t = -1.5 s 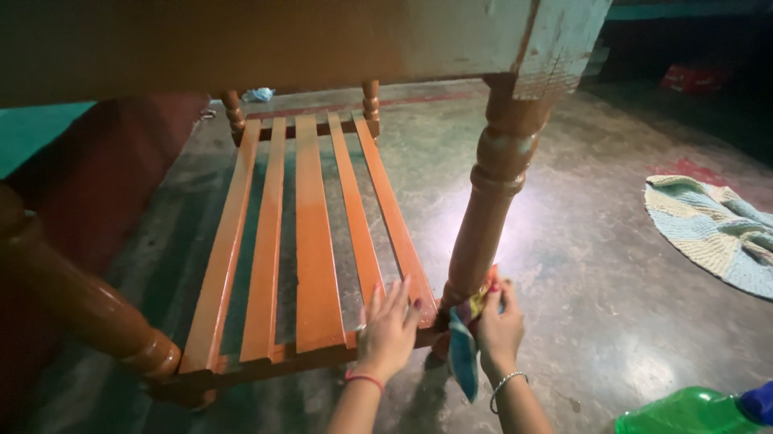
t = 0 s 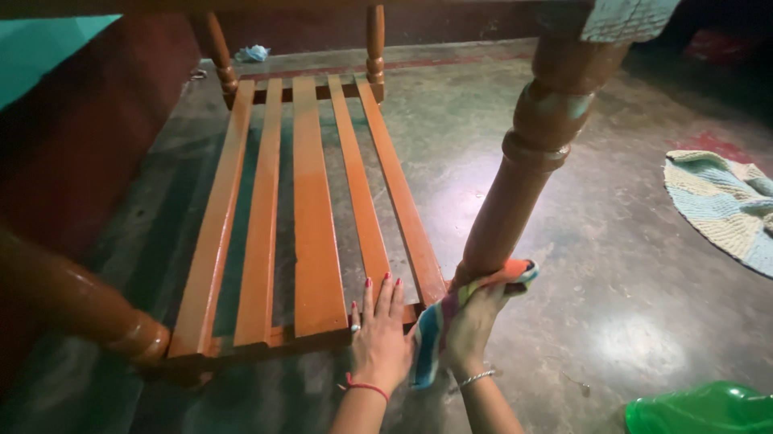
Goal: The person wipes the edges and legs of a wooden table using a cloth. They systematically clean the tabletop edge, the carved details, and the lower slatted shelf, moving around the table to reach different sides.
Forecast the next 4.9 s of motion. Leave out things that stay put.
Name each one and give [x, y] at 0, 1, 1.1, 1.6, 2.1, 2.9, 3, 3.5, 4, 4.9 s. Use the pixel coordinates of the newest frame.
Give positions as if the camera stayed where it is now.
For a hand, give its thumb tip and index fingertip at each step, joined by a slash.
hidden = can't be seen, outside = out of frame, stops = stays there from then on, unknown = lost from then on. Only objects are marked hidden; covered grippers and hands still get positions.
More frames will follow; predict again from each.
multicolored striped cloth: [459, 301] [474, 318] [466, 323] [455, 332] [466, 318] [460, 323] [451, 314] [433, 320] [483, 363] [460, 377]
right hand: [486, 285]/[498, 264] [501, 292]/[497, 284] [485, 310]/[489, 296] [457, 339]/[461, 312] [506, 295]/[481, 278] [451, 324]/[473, 307] [435, 339]/[446, 316] [450, 321]/[443, 287] [503, 345]/[519, 316] [487, 341]/[493, 328]

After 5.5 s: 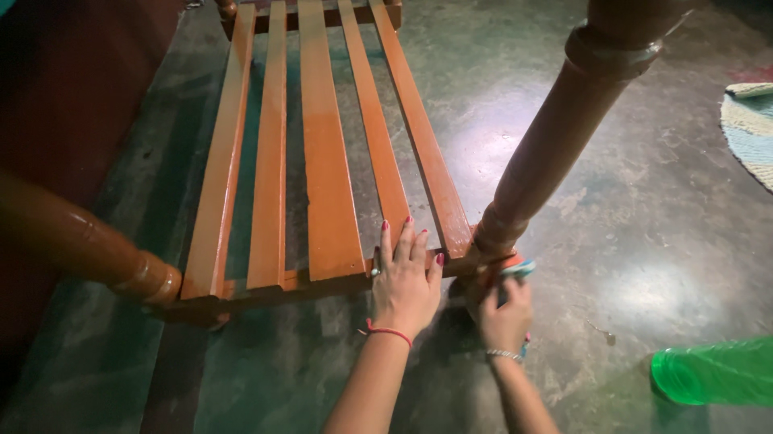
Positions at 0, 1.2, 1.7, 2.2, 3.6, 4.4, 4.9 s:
multicolored striped cloth: [505, 272] [465, 309] [452, 329] [463, 323] [508, 288] [508, 289] [496, 276]
left hand: [439, 259]/[423, 233] [438, 320]/[415, 292] [453, 336]/[435, 289] [422, 307]/[453, 293] [444, 247]/[436, 234] stops
right hand: [494, 286]/[499, 273] [511, 294]/[489, 280] [486, 307]/[460, 289] [491, 307]/[470, 287] [523, 277]/[510, 261] [482, 295]/[532, 282] [466, 266]/[491, 252]

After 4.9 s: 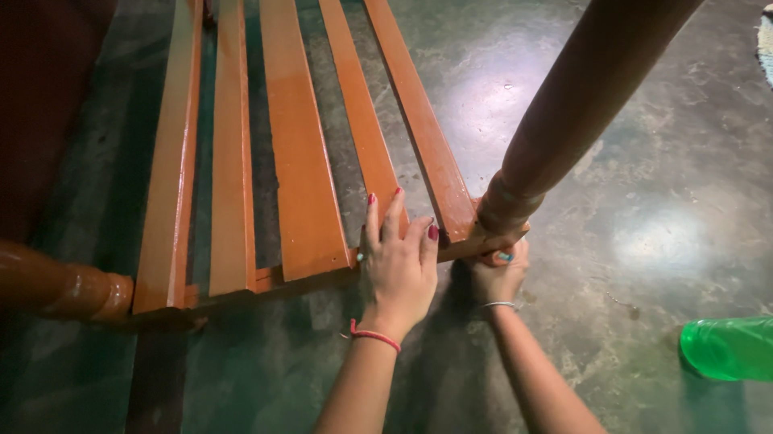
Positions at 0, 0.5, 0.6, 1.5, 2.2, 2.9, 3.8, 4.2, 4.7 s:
multicolored striped cloth: [499, 257] [504, 258] [494, 266] [512, 267] [502, 260] [484, 276] [443, 208] [417, 157] [442, 190]
left hand: [434, 230]/[428, 221] [436, 234]/[431, 225] [435, 236]/[429, 225] [439, 238]/[435, 229] [432, 238]/[428, 225] [435, 248]/[431, 224] [311, 257]/[300, 228] [310, 272]/[292, 236] [330, 278]/[302, 242]
right hand: [465, 247]/[493, 230] [480, 248]/[498, 236] [472, 255]/[499, 243] [501, 297]/[481, 271] [504, 261]/[496, 229] [484, 288]/[482, 273] [441, 241]/[429, 200] [409, 177]/[400, 142] [435, 207]/[441, 187]

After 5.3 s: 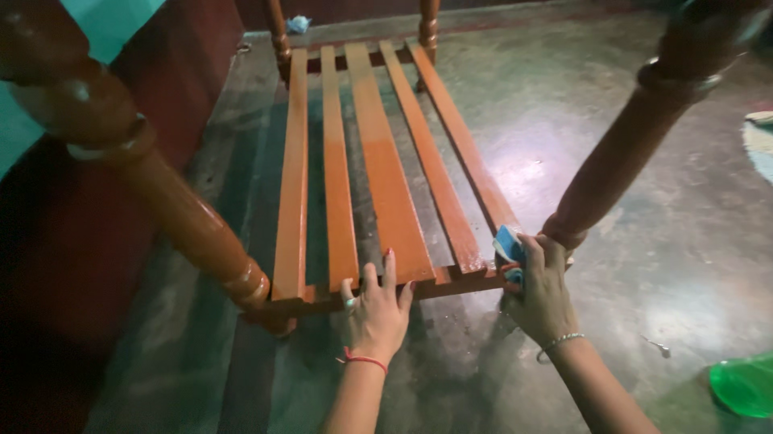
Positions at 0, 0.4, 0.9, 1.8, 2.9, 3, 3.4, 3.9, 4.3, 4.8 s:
multicolored striped cloth: [510, 251] [482, 245] [493, 279] [429, 196] [442, 251] [393, 253] [377, 213] [390, 183] [406, 215] [417, 281]
left hand: [409, 284]/[387, 252] [407, 280]/[382, 251] [410, 280]/[383, 247] [415, 275]/[396, 242] [347, 317]/[344, 272] [348, 308]/[345, 266] [362, 297]/[355, 257] [362, 292]/[356, 252] [366, 292]/[357, 252] [363, 301]/[348, 249]
right hand: [510, 286]/[512, 240] [484, 254]/[472, 219] [492, 288]/[493, 253] [428, 219]/[423, 186] [444, 290]/[438, 230] [392, 291]/[396, 227] [373, 233]/[373, 195] [392, 200]/[395, 167] [402, 238]/[416, 203] [423, 298]/[419, 269]

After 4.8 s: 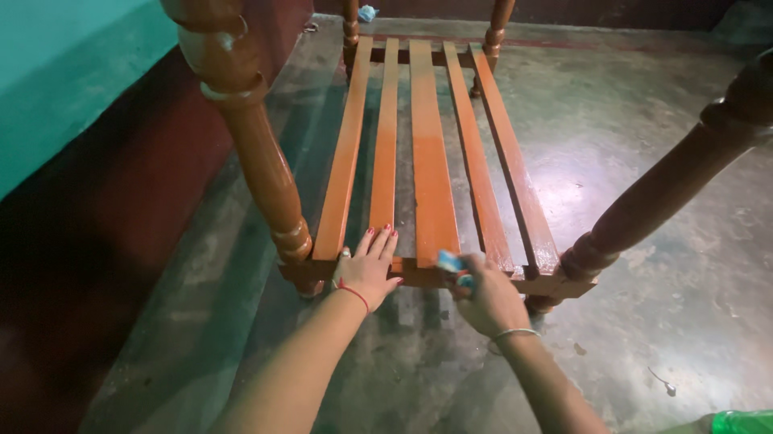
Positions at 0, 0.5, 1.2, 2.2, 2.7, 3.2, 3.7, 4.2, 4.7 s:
multicolored striped cloth: [455, 271] [466, 256] [476, 253] [524, 278] [525, 273] [534, 265] [524, 282] [497, 295] [546, 295]
right hand: [459, 288]/[459, 260] [468, 274]/[464, 259] [483, 274]/[481, 265] [522, 302]/[515, 288] [525, 297]/[516, 276] [534, 292]/[525, 257] [515, 306]/[517, 290] [489, 313]/[504, 284] [540, 289]/[545, 290]

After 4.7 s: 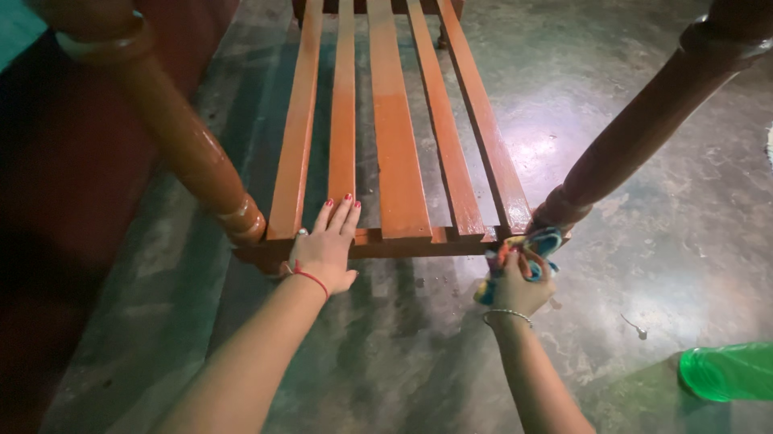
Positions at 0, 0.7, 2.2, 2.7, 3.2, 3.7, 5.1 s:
multicolored striped cloth: [522, 256] [505, 253] [527, 267] [445, 273] [470, 265] [468, 287] [384, 297]
right hand: [515, 250]/[521, 251] [487, 257]/[501, 259] [520, 258]/[531, 259] [435, 284]/[448, 273] [456, 257]/[483, 254] [468, 277]/[483, 275] [392, 288]/[384, 282]

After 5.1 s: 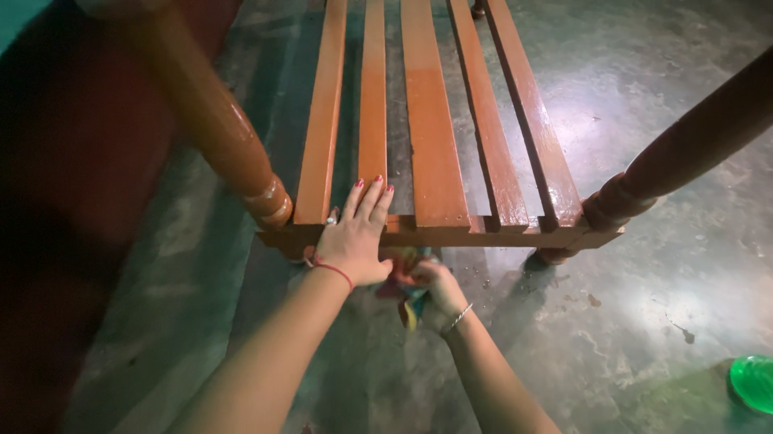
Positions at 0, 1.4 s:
multicolored striped cloth: [408, 283] [469, 288]
left hand: [388, 265]/[387, 188] [440, 299]/[415, 250]
right hand: [417, 275]/[409, 268] [482, 275]/[468, 251]

